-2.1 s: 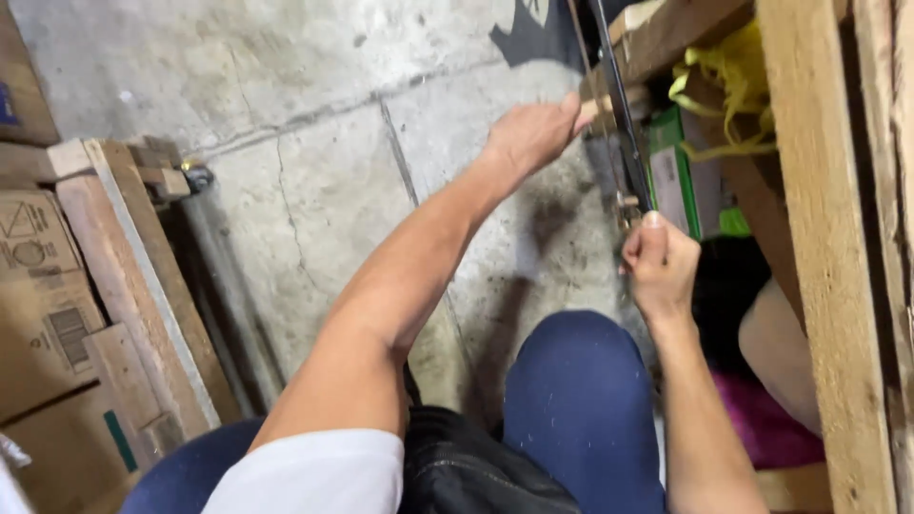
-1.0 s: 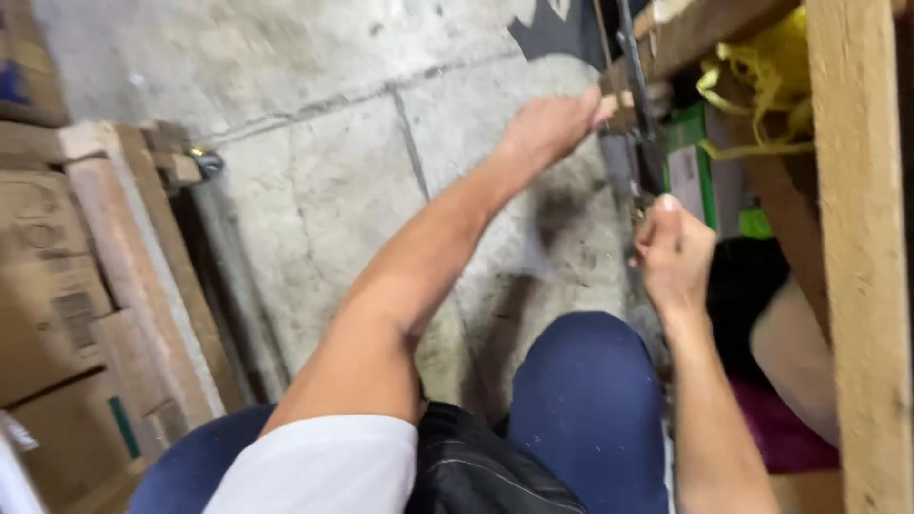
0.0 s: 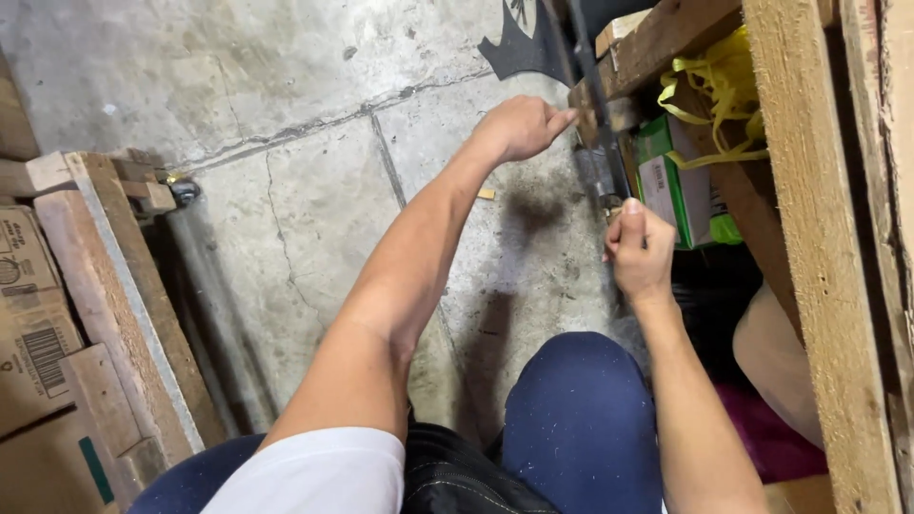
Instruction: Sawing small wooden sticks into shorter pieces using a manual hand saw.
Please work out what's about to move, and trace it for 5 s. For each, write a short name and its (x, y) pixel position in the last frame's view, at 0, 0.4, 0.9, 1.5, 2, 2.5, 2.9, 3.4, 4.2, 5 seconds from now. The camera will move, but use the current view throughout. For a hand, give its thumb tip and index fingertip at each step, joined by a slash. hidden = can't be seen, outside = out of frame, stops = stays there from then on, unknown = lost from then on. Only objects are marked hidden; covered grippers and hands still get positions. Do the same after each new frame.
black hacksaw with orange blade: (593, 100) (571, 134) (533, 186) (527, 170) (533, 179) (556, 196) (561, 203) stops
thin flat wooden stick: (577, 113) (526, 120) (476, 144) (450, 151) (469, 136) (481, 168) (499, 175) (531, 174) (548, 179) (559, 188)
short wooden stick piece: hidden hidden hidden hidden (485, 187) (485, 187) (491, 173) (538, 170) (563, 166) (576, 166)
left hand: (581, 112)/(540, 149) (505, 124)/(508, 128) (460, 148)/(459, 163) (456, 141)/(472, 162) (469, 136)/(489, 135) (473, 205)/(472, 173) (488, 193)/(491, 188) (515, 178)/(529, 182) (550, 160)/(562, 183) (569, 170)/(565, 176)
right hand: (630, 202)/(612, 250) (652, 201)/(608, 247) (533, 297)/(560, 290) (499, 209)/(504, 222) (539, 301)/(557, 280) (574, 305)/(585, 294) (518, 219)/(529, 207) (549, 174)/(534, 162) (573, 167)/(578, 148) (594, 156)/(603, 157)

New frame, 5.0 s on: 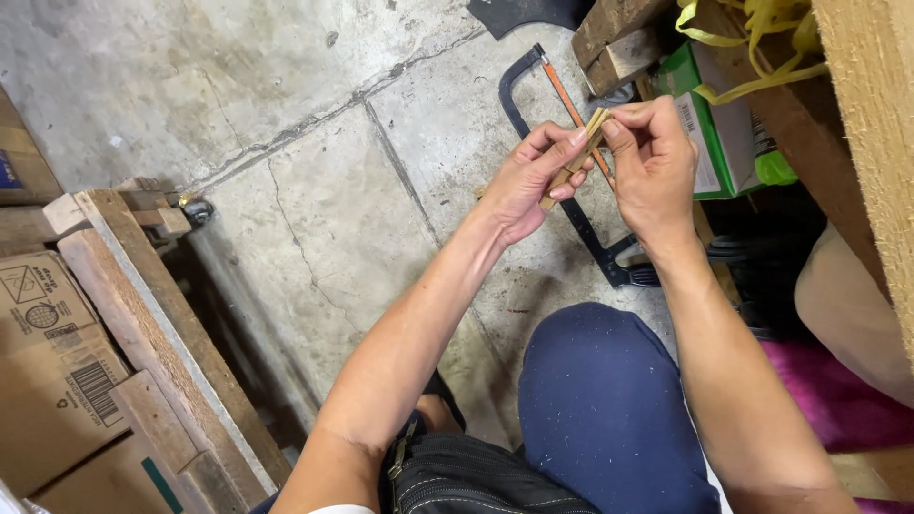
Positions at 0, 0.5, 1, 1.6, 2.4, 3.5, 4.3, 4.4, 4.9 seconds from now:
black hacksaw with orange blade: (571, 171) (571, 171) (571, 171) (571, 171) (584, 178) (657, 172) (646, 170) (650, 181) (655, 165)
thin flat wooden stick: (573, 160) (570, 175) (581, 162) (583, 136) (599, 74) (594, 60) (589, 58) (595, 58) (598, 58)
short wooden stick piece: (588, 133) (585, 158) (600, 144) (600, 130) (551, 153) stops
left hand: (581, 137)/(578, 144) (584, 150)/(576, 156) (583, 146)/(599, 142) (569, 151)/(567, 161) (571, 83)/(563, 98) (564, 73)/(565, 74) (562, 77)/(569, 70) (561, 83)/(575, 71) (580, 75)/(582, 72)
right hand: (607, 117)/(618, 117) (600, 132)/(608, 122) (617, 123)/(628, 128) (624, 107)/(635, 118) (609, 293)/(625, 266) (684, 319)/(671, 352) (683, 314)/(684, 357) (689, 329)/(699, 376) (700, 309)/(699, 357)

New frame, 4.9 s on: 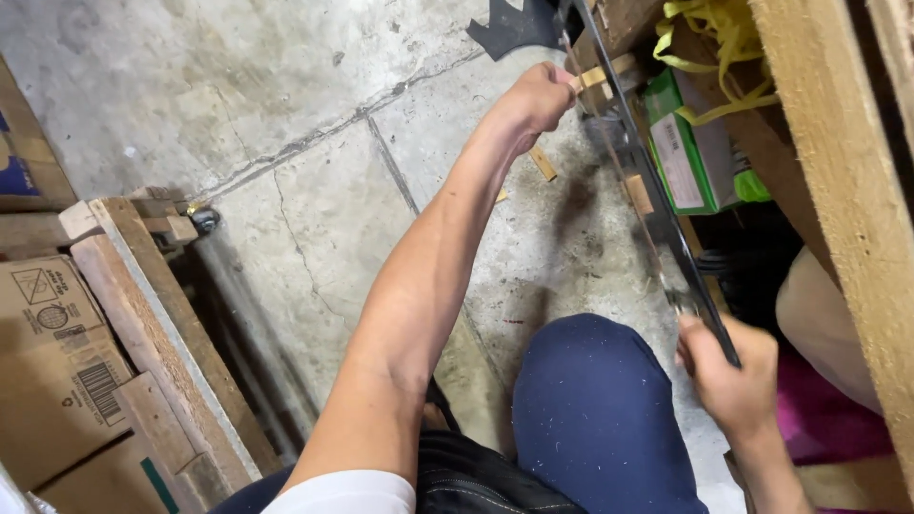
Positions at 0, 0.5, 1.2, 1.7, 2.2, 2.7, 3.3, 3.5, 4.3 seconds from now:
black hacksaw with orange blade: (643, 178) (586, 98) (615, 142) (609, 140) (616, 144) (632, 167) (630, 125) (587, 10) (568, 31)
thin flat wooden stick: (591, 77) (584, 82) (596, 72) (587, 89) (590, 76) (594, 79) (598, 68) (594, 58) (580, 73)
left hand: (574, 93)/(576, 90) (558, 81)/(566, 110) (564, 69)/(571, 99) (566, 87)/(561, 99) (572, 77)/(572, 95) (571, 76)/(577, 102) (585, 67)/(585, 85) (581, 61)/(582, 83) (566, 66)/(575, 85)
right hand: (688, 319)/(688, 366) (630, 196)/(636, 250) (669, 276)/(672, 325) (669, 281)/(668, 335) (672, 281)/(667, 332) (689, 301)/(698, 346) (691, 252)/(681, 307) (635, 161)/(628, 222) (622, 176)/(630, 230)

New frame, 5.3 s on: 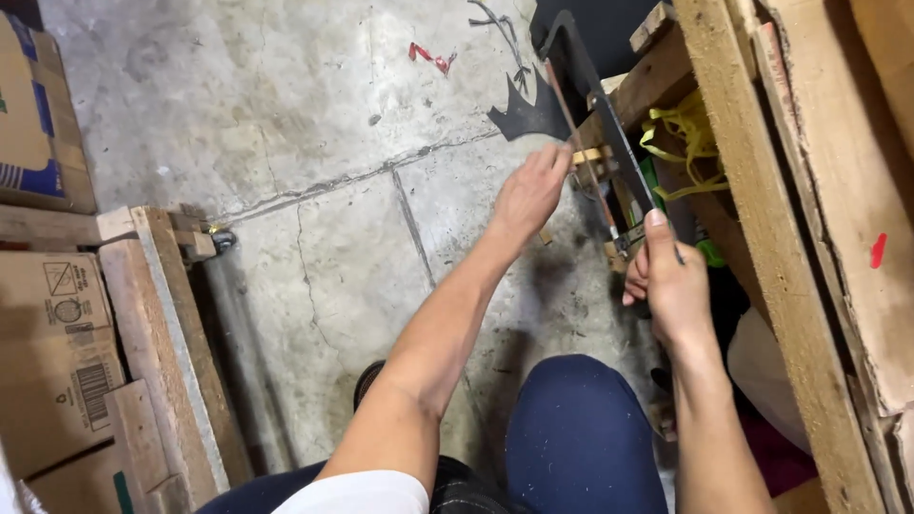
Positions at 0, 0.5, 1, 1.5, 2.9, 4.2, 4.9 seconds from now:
black hacksaw with orange blade: (600, 136) (590, 131) (595, 136) (594, 148) (546, 202) (574, 214) (569, 228)
thin flat wooden stick: (586, 154) (581, 159) (587, 156) (587, 157) (515, 231) (590, 271) (586, 289)
short wooden stick piece: (544, 234) (544, 234) (544, 234) (544, 234) (544, 234) (544, 234) (512, 215)
short wooden stick piece: (491, 253) (491, 253) (491, 253) (491, 253) (491, 253) (525, 236) (507, 219)
left hand: (571, 172)/(562, 153) (579, 159)/(577, 175) (585, 152)/(585, 169) (581, 149)/(581, 166) (504, 228)/(515, 229) (524, 250)/(521, 231) (514, 223)/(511, 222)
right hand: (658, 212)/(645, 279) (630, 228)/(621, 286) (628, 242)/(626, 301) (631, 255)/(621, 314) (518, 244)/(541, 253) (574, 276)/(593, 280) (576, 294)/(600, 295)

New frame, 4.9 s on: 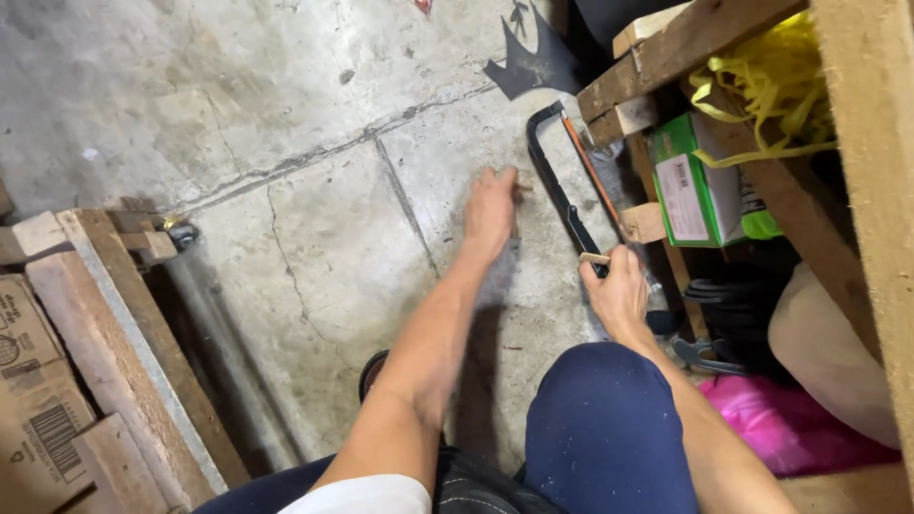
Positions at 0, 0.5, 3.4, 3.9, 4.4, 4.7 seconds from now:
black hacksaw with orange blade: (574, 193) (518, 120) hidden hidden hidden hidden
thin flat wooden stick: (594, 258) (536, 182) hidden hidden hidden hidden
short wooden stick piece: (520, 188) (512, 211) hidden hidden hidden hidden
short wooden stick piece: (514, 193) (511, 211) hidden hidden hidden hidden
left hand: (514, 193)/(511, 191) (516, 218)/(505, 221) unknown
right hand: (584, 265)/(608, 263) (521, 184)/(545, 189) unknown

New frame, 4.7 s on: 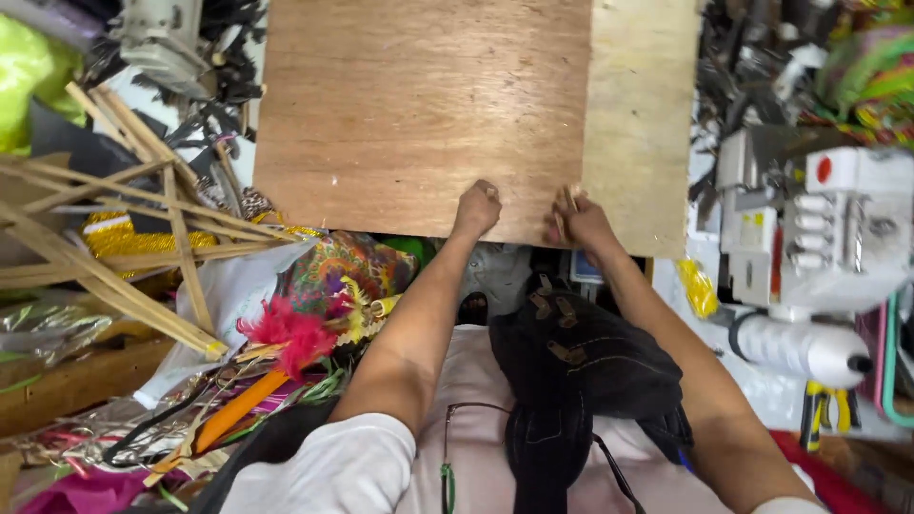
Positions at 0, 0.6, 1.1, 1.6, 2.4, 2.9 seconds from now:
thin flat wooden stick: (571, 198) (627, 134) (673, 82) stops
short wooden stick piece: (491, 191) (485, 157) (479, 126) (479, 126) (479, 126) hidden
short wooden stick piece: (491, 191) (497, 176) (504, 161) stops
star-shaped wooden stick frame: (121, 236) (121, 236) (121, 236) (31, 239) (88, 194) (295, 122)
left hand: (494, 201)/(493, 193) (456, 156)/(452, 147) (61, 220)/(3, 238) (84, 291)/(31, 268) (87, 233)/(75, 227) (245, 199)/(245, 165)
right hand: (550, 202)/(553, 211) (615, 117)/(616, 120) (660, 112)/(666, 101) (627, 101)/(634, 93) (602, 109)/(609, 99) (604, 133)/(600, 132)

